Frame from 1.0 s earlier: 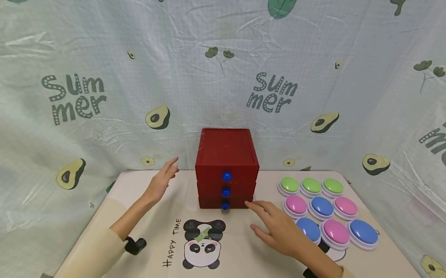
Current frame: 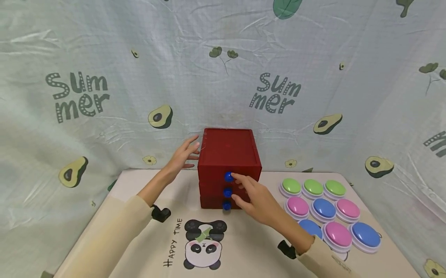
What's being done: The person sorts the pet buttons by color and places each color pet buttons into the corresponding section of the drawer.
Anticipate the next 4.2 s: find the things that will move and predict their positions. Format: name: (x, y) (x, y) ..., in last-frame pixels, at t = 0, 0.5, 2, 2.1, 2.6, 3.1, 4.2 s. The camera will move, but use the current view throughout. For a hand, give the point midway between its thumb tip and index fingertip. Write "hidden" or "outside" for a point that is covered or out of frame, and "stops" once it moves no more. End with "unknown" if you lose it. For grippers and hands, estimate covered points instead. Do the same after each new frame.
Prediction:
red drawer with blue knob: (229, 174) (230, 175) (230, 175) (230, 175) (230, 178) (230, 181) (231, 187)
left hand: (195, 139) (202, 140) (205, 142) stops
right hand: (228, 187) (225, 183) (223, 181) (223, 182) (223, 185) (223, 190) (224, 202)

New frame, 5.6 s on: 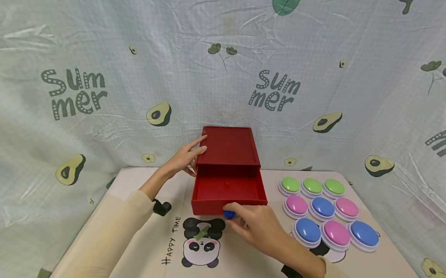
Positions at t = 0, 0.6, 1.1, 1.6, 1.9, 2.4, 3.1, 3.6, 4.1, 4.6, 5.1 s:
right hand: (223, 218) (222, 224) (222, 230) (222, 231) (222, 231) (221, 230) (241, 213) (281, 162) (282, 167) (282, 180) (281, 184)

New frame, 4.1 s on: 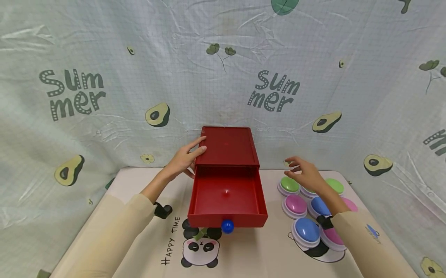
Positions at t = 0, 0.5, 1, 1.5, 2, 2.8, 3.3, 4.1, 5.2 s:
green pet button: (289, 185) (289, 185) (288, 185) (289, 183) (292, 177) (293, 163) (276, 160) (239, 172) (213, 193)
right hand: (281, 167) (281, 180) (281, 184) (282, 181) (283, 176) (283, 162) (267, 161) (229, 176) (206, 196)

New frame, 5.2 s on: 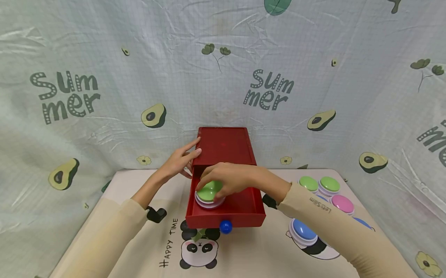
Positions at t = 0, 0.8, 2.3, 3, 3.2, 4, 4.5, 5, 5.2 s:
green pet button: (308, 185) (308, 185) (308, 185) (308, 185) (309, 184) (308, 184) (310, 183) (310, 176) (308, 172)
right hand: (203, 196) (201, 197) (271, 160) (299, 176) (300, 181) (300, 185) (300, 183) (299, 175) (296, 171)

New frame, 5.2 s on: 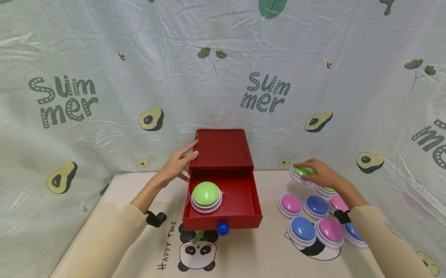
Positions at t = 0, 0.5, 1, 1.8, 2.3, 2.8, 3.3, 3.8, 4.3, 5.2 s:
green pet button: (302, 172) (292, 166) (280, 159) (241, 172) (237, 185) (235, 185) (234, 184) (233, 184) (233, 183) (232, 180)
right hand: (294, 172) (283, 167) (273, 160) (234, 176) (229, 189) (227, 190) (227, 190) (228, 189) (228, 189) (228, 185)

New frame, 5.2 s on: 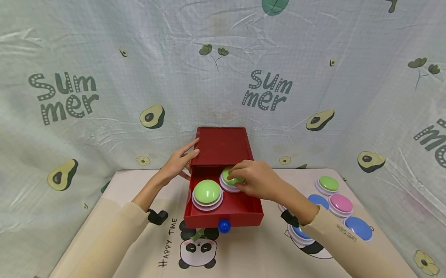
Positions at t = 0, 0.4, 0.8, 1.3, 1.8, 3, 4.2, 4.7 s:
green pet button: (328, 185) (328, 185) (328, 185) (328, 185) (326, 183) (325, 185) (307, 164) (292, 158)
right hand: (229, 183) (250, 165) (289, 153) (314, 164) (318, 179) (320, 183) (300, 162) (285, 157)

